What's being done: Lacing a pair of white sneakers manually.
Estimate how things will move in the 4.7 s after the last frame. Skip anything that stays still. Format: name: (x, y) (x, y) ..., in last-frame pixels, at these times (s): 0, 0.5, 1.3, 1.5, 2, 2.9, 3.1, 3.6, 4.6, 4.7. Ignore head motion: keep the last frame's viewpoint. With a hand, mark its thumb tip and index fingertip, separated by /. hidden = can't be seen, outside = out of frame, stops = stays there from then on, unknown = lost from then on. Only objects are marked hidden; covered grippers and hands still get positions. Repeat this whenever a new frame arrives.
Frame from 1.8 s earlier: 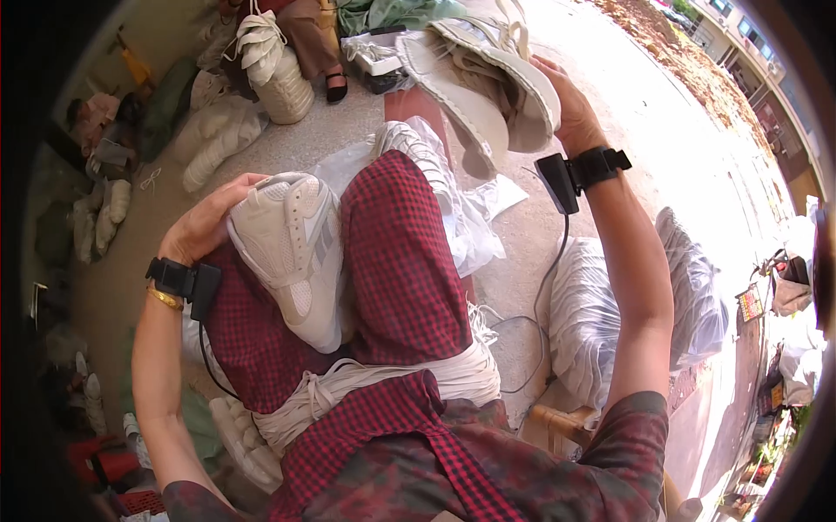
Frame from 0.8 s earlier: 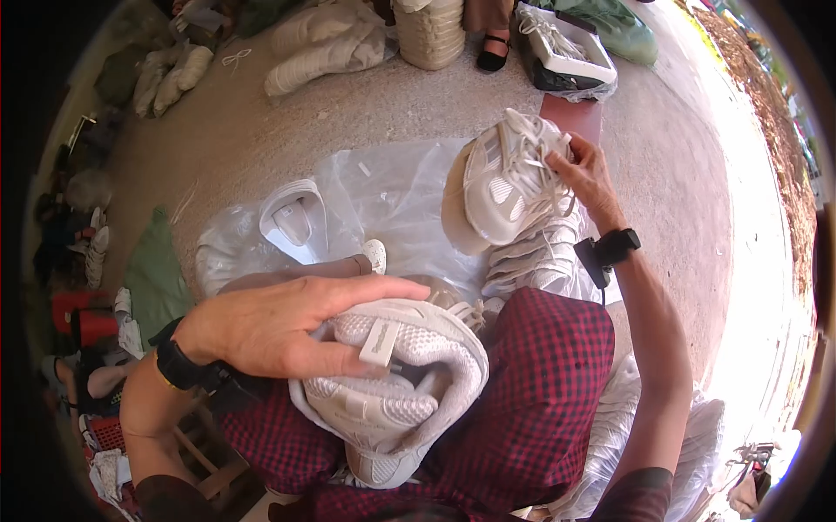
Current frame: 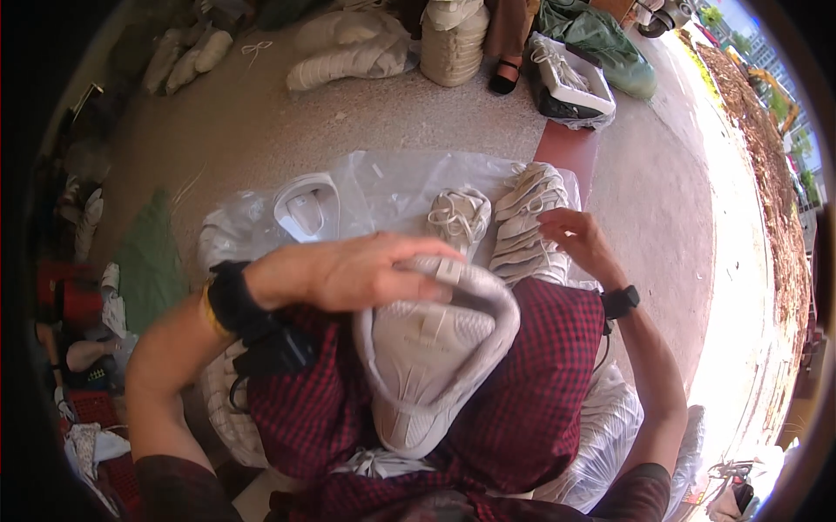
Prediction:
white sneaker upper with gray stripes: (428, 352) (435, 361) (433, 375) stops
flat white shoelace: hidden hidden hidden hidden (464, 457) (507, 491) (595, 487) (596, 501) (528, 513) (527, 502)
left hand: (437, 301)/(467, 264) (450, 272)/(424, 237) (396, 337)/(395, 309) (377, 436)/(377, 432) (352, 336)/(342, 288) (447, 343)/(440, 239) (448, 338)/(437, 253) outside outside/(474, 513) (484, 510)/(477, 502)
right hand: (547, 229)/(541, 219) (489, 357)/(499, 267) (502, 375)/(515, 321) (464, 474)/(459, 463) (484, 461)/(481, 464) (554, 488)/(542, 491) (717, 490)/(705, 468) (652, 440)/(648, 442) (610, 411)/(586, 364) (570, 467)/(536, 398)

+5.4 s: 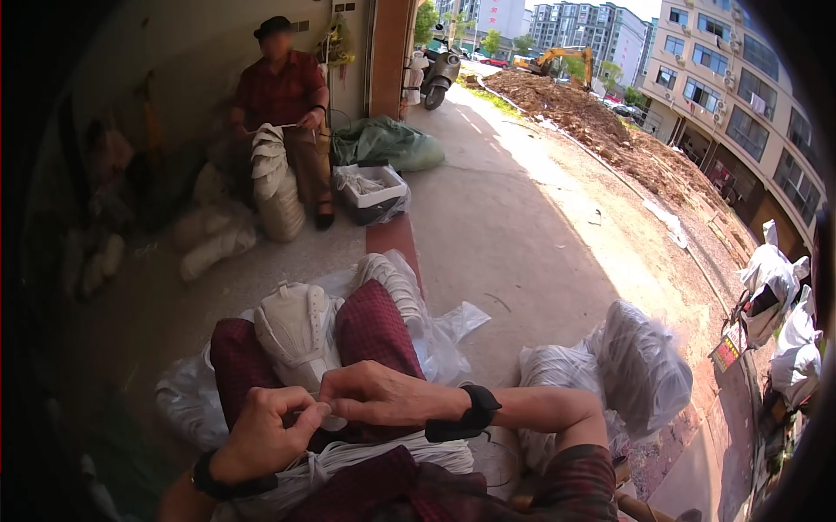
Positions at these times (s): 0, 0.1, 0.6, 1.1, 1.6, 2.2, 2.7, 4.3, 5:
white sneaker upper with gray stripes: (299, 339) (299, 339) (307, 350) (311, 347) (311, 349) (316, 345) stops
flat white shoelace: (321, 403) (322, 396) (303, 285) (333, 286) (338, 339) (324, 347) (330, 338) (324, 339) (322, 341)
left hand: (324, 410)/(319, 415) (318, 405)/(313, 412) (283, 343)/(265, 297) (291, 339)/(267, 287) (301, 358)/(287, 355) (303, 355)/(288, 348) stops
right hand: (336, 412)/(333, 408) (334, 399)/(336, 397) (308, 286)/(312, 288) (334, 298)/(339, 301) (325, 346)/(331, 341) (326, 345)/(337, 341) (329, 341)/(338, 336) (326, 334)/(326, 332) (336, 339)/(340, 331)

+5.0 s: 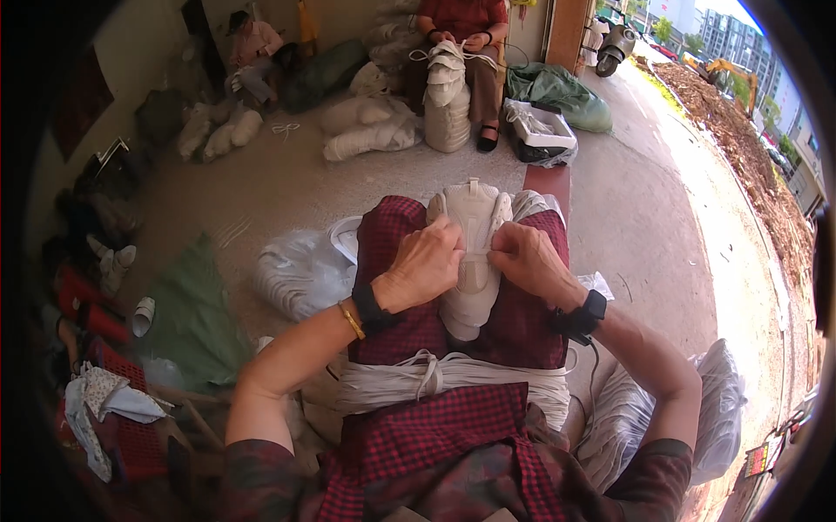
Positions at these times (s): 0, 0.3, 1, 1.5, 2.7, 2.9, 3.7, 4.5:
flat white shoelace: (477, 253) (429, 252) (480, 256) (461, 257) (461, 257) (461, 257) (464, 254) (476, 252)
left hand: (457, 253)/(451, 247) (254, 236)/(257, 236) (332, 236)/(333, 235) (369, 270)/(388, 272) (351, 213)/(350, 216) (443, 215)/(435, 198) (433, 260)/(424, 262) (381, 253)/(376, 251)
right hand: (496, 256)/(502, 250) (505, 271)/(508, 261) (661, 271)/(657, 258) (543, 252)/(528, 238) (486, 227)/(500, 205) (487, 237)/(498, 211) (502, 259)/(497, 248) (599, 261)/(601, 262)

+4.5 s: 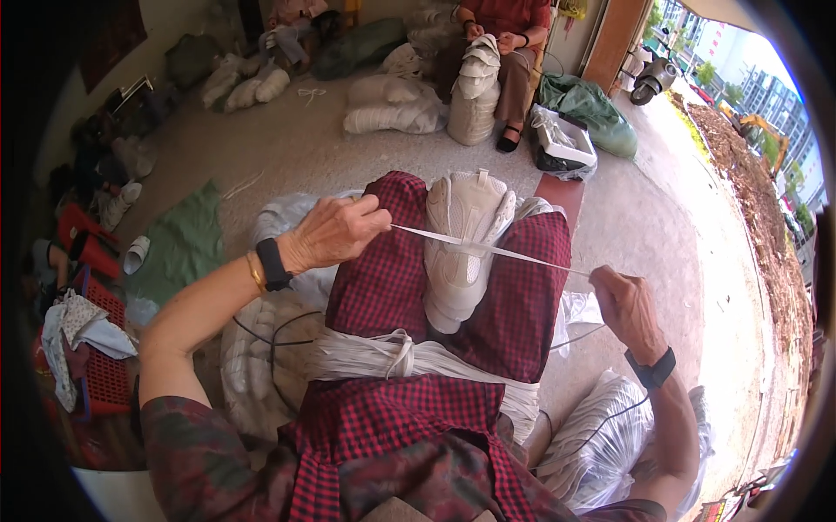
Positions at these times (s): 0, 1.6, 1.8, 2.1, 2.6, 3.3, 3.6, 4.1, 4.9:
flat white shoelace: (475, 245) (462, 230) (462, 235) (470, 243) (470, 243) (465, 243) (469, 247) (470, 244) (477, 253)
right hand: (598, 281)/(600, 283) (767, 361)/(772, 351) (679, 293)/(680, 288) (561, 227)/(560, 221) (500, 253)/(503, 250) (495, 250)/(497, 247) (496, 246)/(501, 246) (498, 245)/(502, 242) (493, 259)/(485, 227)

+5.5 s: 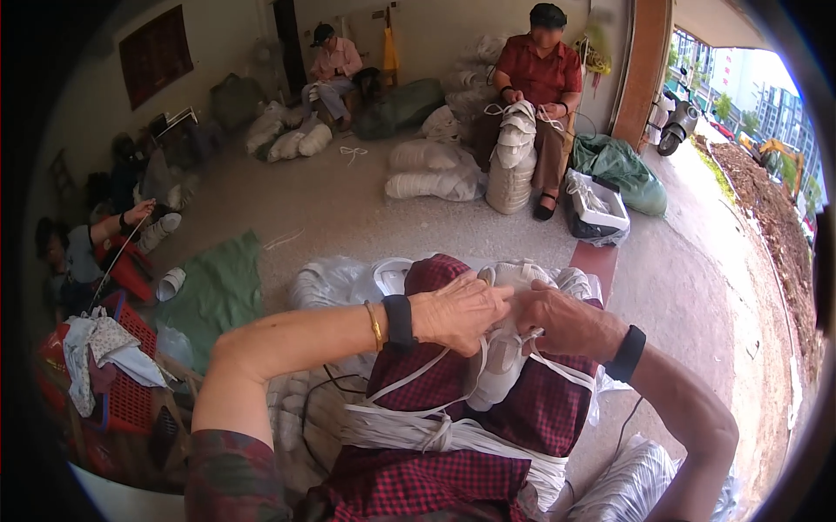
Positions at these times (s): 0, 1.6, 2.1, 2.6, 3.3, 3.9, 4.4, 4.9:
flat white shoelace: (507, 337) (527, 338) (501, 331) (507, 331) (510, 331) (540, 333) (514, 335) (511, 337)
left hand: (473, 331)/(488, 313) (518, 319)/(508, 304) (521, 275)/(504, 285) (513, 267)/(520, 266) (520, 286)/(526, 287) stops
right hand: (532, 349)/(528, 334) (546, 315)/(551, 313) (530, 314)/(538, 315) (527, 313)/(538, 311) (535, 310)/(546, 314) (556, 269)/(564, 273) (533, 320)/(535, 318) (524, 317)/(540, 317)

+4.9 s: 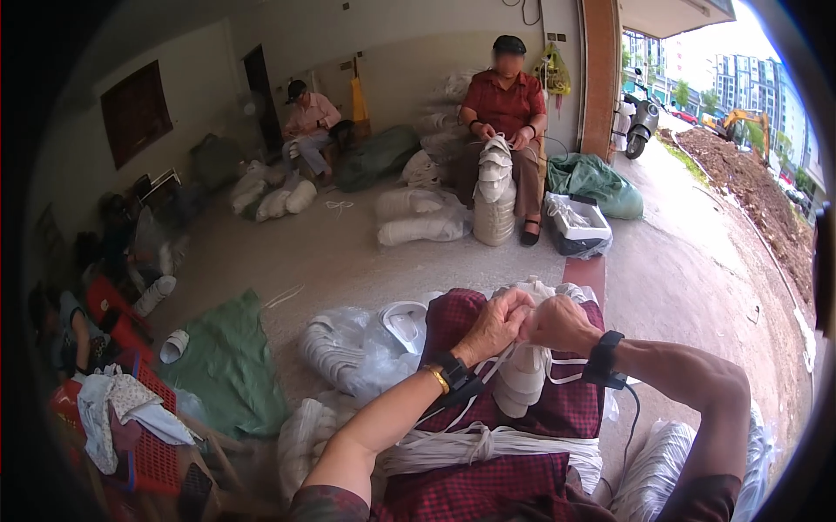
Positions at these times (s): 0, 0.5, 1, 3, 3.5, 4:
flat white shoelace: (522, 350) (534, 336) (543, 331) (517, 335) (515, 320) (513, 302)
left hand: (525, 305)/(528, 305) (529, 299)/(533, 300) (554, 249)/(558, 249) unknown
right hand: (531, 330)/(545, 328) (587, 218)/(580, 230) (570, 240)/(561, 244) (552, 337)/(551, 328) (549, 281)/(540, 248) (520, 246)/(516, 261)

